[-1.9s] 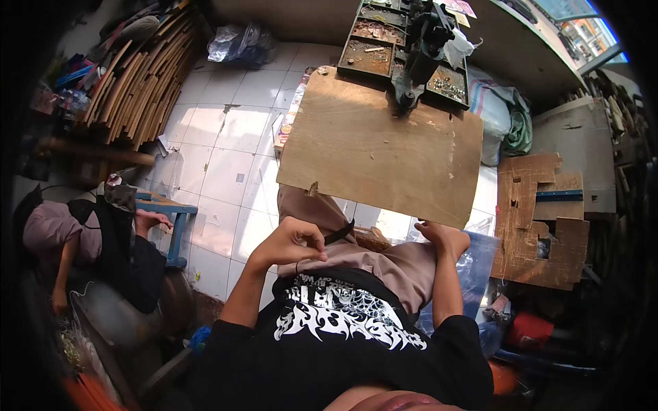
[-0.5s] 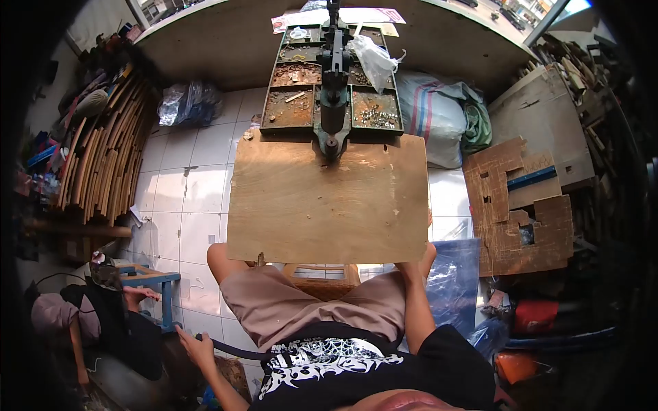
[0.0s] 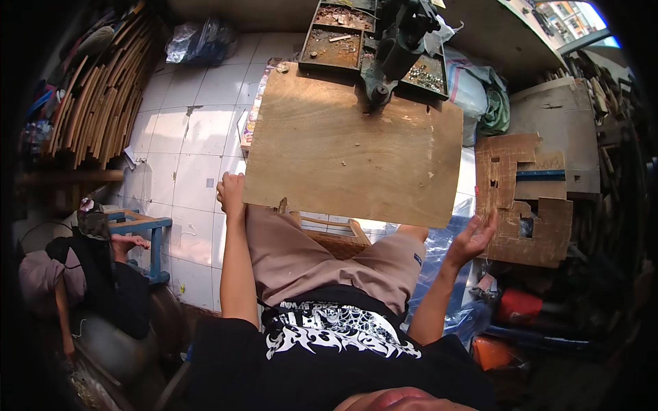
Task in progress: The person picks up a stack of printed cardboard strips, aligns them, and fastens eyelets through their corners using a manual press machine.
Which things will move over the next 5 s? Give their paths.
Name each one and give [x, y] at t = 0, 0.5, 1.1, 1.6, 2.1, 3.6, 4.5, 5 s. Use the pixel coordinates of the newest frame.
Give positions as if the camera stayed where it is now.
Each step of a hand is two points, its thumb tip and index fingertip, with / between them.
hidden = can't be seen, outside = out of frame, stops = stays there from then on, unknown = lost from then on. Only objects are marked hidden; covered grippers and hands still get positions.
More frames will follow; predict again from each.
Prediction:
right hand: [474, 215]/[490, 209] [355, 148]/[367, 118] [326, 200]/[329, 168] [307, 203]/[305, 170] [326, 202]/[329, 170] [259, 191]/[269, 156] [356, 219]/[375, 192] [425, 200]/[448, 190]

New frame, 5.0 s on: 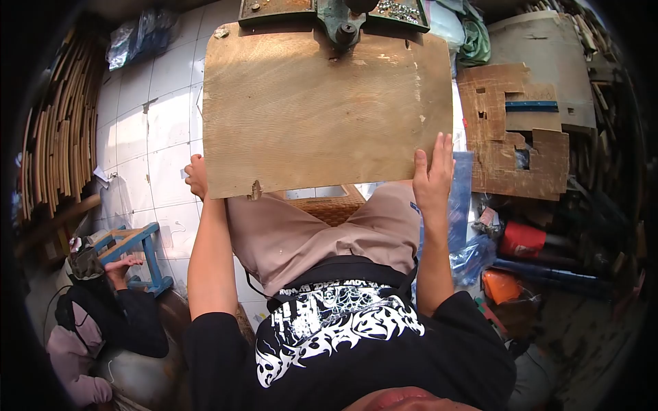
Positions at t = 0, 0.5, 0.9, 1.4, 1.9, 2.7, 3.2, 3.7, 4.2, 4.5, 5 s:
left hand: [216, 156]/[200, 158] [213, 157]/[199, 158] [214, 158]/[200, 158] [212, 159]/[199, 157] [208, 155]/[200, 154] [214, 177]/[218, 169] [211, 173]/[215, 167] [214, 176]/[217, 165] [214, 177]/[214, 164] [214, 177]/[211, 162] [208, 156]/[194, 145]
right hand: [421, 150]/[445, 135] [413, 109]/[445, 97] [426, 110]/[451, 98] [426, 110]/[450, 101] [434, 119]/[458, 113] [443, 143]/[451, 131] [441, 141]/[449, 129] [442, 142]/[450, 130] [441, 142]/[448, 129] [442, 139]/[450, 128] [445, 130]/[459, 120]

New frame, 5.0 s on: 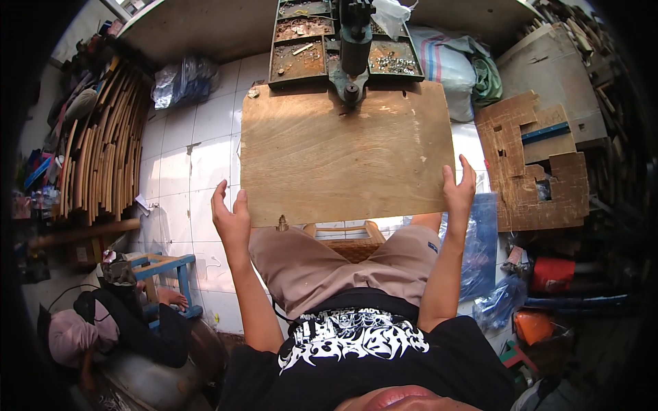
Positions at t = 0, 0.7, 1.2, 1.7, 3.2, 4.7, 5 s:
left hand: [245, 191]/[234, 181] [353, 160]/[325, 116] unknown
right hand: [446, 167]/[459, 156] [415, 122]/[439, 96] [415, 122]/[445, 96] [409, 102]/[442, 83] [416, 126]/[441, 106] stops

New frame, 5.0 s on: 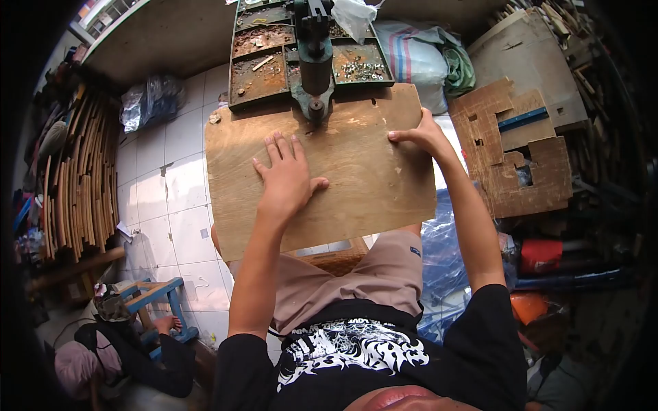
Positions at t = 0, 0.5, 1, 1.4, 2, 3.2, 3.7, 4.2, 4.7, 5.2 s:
small metal eyelet: hidden hidden hidden [358, 50] [344, 59] [315, 102] stops
right hand: [391, 136]/[416, 111] [371, 72]/[374, 57] [359, 56]/[355, 56] [358, 50]/[362, 48] [344, 57]/[344, 65] [319, 105]/[318, 100] [335, 117]/[323, 103] [332, 129]/[317, 111] [330, 133]/[314, 111] [326, 139]/[314, 107]

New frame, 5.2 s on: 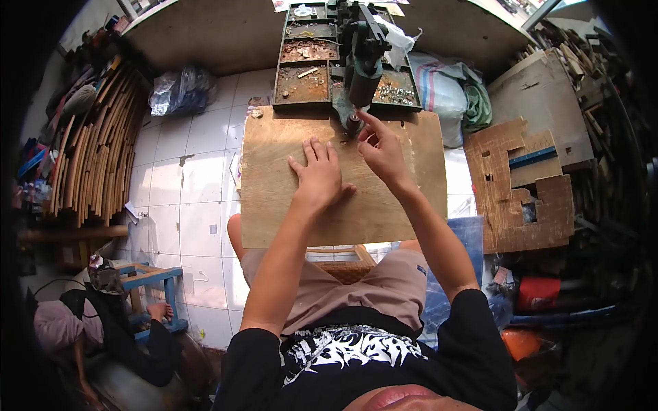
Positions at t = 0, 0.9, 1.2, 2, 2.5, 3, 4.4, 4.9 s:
stack of printed cardboard strips: hidden hidden [245, 147] [245, 147] [245, 147] [250, 146] [244, 130] [230, 154]
right hand: [361, 148]/[355, 118] [350, 159]/[341, 138] [347, 166]/[342, 153] [325, 181]/[320, 154] [326, 180]/[323, 154] [326, 180]/[327, 154] [324, 183]/[322, 154] [329, 183]/[330, 153]

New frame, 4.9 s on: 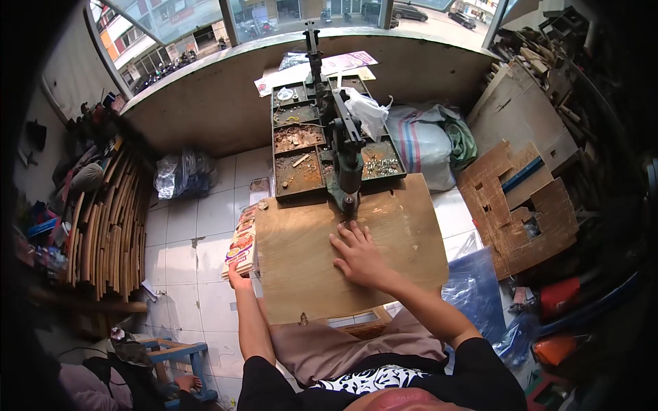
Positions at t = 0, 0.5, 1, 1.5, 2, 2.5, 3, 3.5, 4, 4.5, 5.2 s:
stack of printed cardboard strips: [243, 239] [204, 281] [154, 208] [390, 198] [442, 337] [408, 322] [352, 246] [354, 242] [360, 240] [349, 243] [350, 249]
left hand: [236, 260]/[234, 254] [208, 333]/[202, 326] [190, 339]/[173, 311] [274, 353]/[274, 305] [355, 381]/[361, 353] [281, 365]/[275, 334] [237, 294]/[224, 277] [247, 282]/[234, 265] [246, 277]/[223, 253] [223, 260]/[224, 247] [226, 274]/[226, 249]
right hand: [337, 261]/[333, 235] [410, 275]/[405, 253] [405, 286]/[396, 272] [512, 270]/[481, 232] [532, 306]/[524, 290] [519, 287]/[525, 266] [477, 231]/[477, 218] [461, 224]/[462, 217] [489, 207]/[471, 192] [474, 197]/[466, 193] [491, 199]/[472, 192]

